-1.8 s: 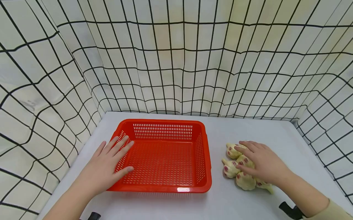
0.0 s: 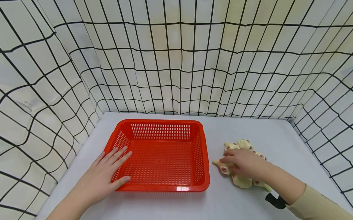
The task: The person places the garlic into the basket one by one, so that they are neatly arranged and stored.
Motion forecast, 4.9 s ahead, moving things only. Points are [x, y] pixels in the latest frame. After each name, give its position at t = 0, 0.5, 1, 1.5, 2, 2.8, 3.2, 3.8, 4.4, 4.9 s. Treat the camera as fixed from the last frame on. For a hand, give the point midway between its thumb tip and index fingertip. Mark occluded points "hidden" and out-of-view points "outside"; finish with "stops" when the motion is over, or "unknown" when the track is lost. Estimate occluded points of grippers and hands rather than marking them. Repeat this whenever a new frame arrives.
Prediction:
right hand: [217, 166] [213, 164] [212, 165] [212, 164] [213, 163] [219, 162] [219, 161] [216, 157] [212, 158] [215, 155]

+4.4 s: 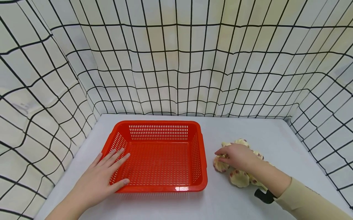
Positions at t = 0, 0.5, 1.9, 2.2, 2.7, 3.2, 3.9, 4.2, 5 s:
garlic bulb: [221, 164] [222, 162] [205, 134] [195, 132] [184, 133] [184, 142] stops
right hand: [210, 158] [212, 155] [198, 126] [189, 123] [178, 125] [176, 135] [176, 137] stops

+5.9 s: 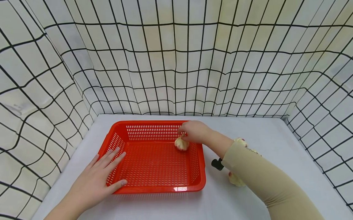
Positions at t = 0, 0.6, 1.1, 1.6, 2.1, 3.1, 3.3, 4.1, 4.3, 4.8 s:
right hand: [174, 136] [176, 126] [195, 127] [217, 138] [219, 143] [216, 148] [216, 149] [214, 149] stops

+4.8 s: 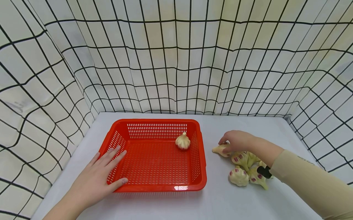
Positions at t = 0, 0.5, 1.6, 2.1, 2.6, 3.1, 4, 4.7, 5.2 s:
garlic bulb: [223, 150] [219, 150] [222, 149] [223, 149] [223, 150] [223, 150] [224, 142] [210, 127] [190, 128]
right hand: [214, 149] [211, 148] [217, 147] [219, 147] [217, 147] [216, 149] [218, 138] [207, 121] [186, 120]

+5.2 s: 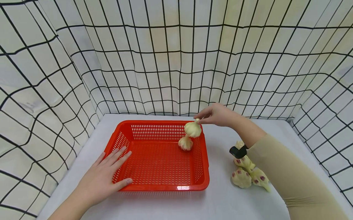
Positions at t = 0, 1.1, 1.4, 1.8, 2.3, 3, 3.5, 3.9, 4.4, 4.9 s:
garlic bulb: [193, 129] [189, 151] [187, 154] [187, 156] stops
right hand: [189, 122] [184, 144] [183, 147] [182, 149] [181, 150] [182, 146] [191, 139] [208, 141] [232, 142] [237, 142]

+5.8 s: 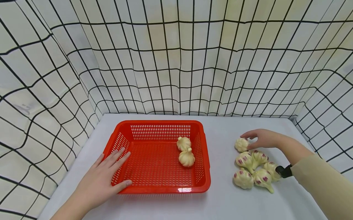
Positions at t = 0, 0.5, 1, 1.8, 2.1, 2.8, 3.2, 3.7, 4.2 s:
garlic bulb: [242, 145] [239, 145] [236, 145] [230, 148] [229, 149] [227, 149] [227, 149] [228, 148] [226, 142]
right hand: [235, 143] [230, 143] [225, 144] [224, 144] [224, 144] [220, 142] [217, 144] [218, 142] [218, 135]

